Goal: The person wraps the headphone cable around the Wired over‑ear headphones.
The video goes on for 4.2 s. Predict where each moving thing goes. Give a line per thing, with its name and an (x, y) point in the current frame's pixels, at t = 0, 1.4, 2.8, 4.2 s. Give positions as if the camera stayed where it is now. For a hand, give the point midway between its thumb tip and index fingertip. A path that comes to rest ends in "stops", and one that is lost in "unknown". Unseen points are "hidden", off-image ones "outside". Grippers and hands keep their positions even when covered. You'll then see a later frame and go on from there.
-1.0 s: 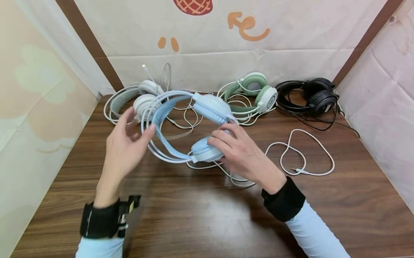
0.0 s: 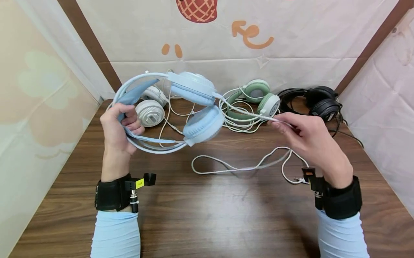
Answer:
light blue wired over-ear headphones: (171, 112) (177, 93) (219, 154) (180, 92)
left hand: (122, 112) (132, 116) (178, 139) (131, 117)
right hand: (258, 130) (209, 148) (241, 130) (238, 126)

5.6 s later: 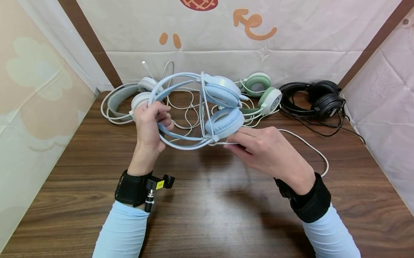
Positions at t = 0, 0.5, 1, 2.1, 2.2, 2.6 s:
light blue wired over-ear headphones: (197, 110) (209, 129) (211, 141) (213, 152) (213, 149) (208, 125)
left hand: (153, 113) (169, 121) (176, 130) (166, 136) (161, 132) (148, 119)
right hand: (221, 147) (225, 145) (239, 135) (265, 108) (267, 106) (273, 103)

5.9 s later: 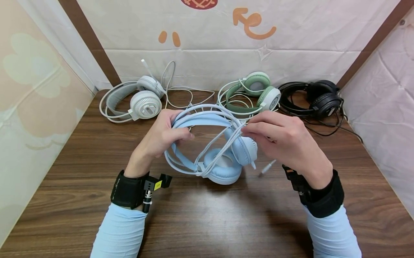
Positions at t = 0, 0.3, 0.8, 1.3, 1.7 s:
light blue wired over-ear headphones: (211, 143) (214, 148) (212, 153) (211, 148) (209, 137)
left hand: (180, 133) (177, 137) (168, 139) (156, 135) (149, 126)
right hand: (239, 134) (241, 131) (257, 118) (274, 105) (276, 103)

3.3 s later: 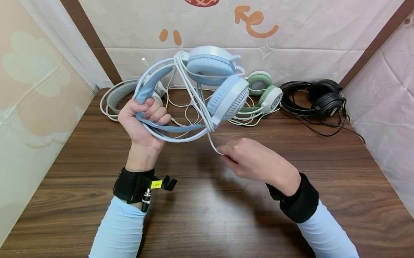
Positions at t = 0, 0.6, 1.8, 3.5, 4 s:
light blue wired over-ear headphones: (193, 93) (211, 119) (254, 160) (105, 146) (104, 144)
left hand: (137, 110) (159, 118) (202, 149) (67, 160) unknown
right hand: (216, 159) (211, 158) (249, 185) unknown

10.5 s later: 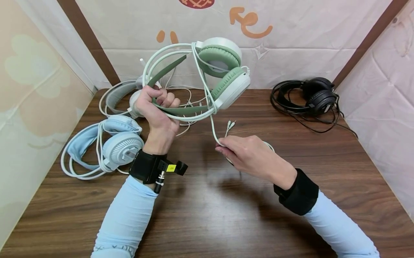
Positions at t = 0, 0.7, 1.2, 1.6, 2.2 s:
mint green wired over-ear headphones: (195, 79) (209, 103) (211, 121) (223, 135) (221, 136)
left hand: (149, 99) (169, 105) (183, 115) (187, 123) (175, 129)
right hand: (212, 150) (225, 139) (229, 128) (241, 113) (266, 89)

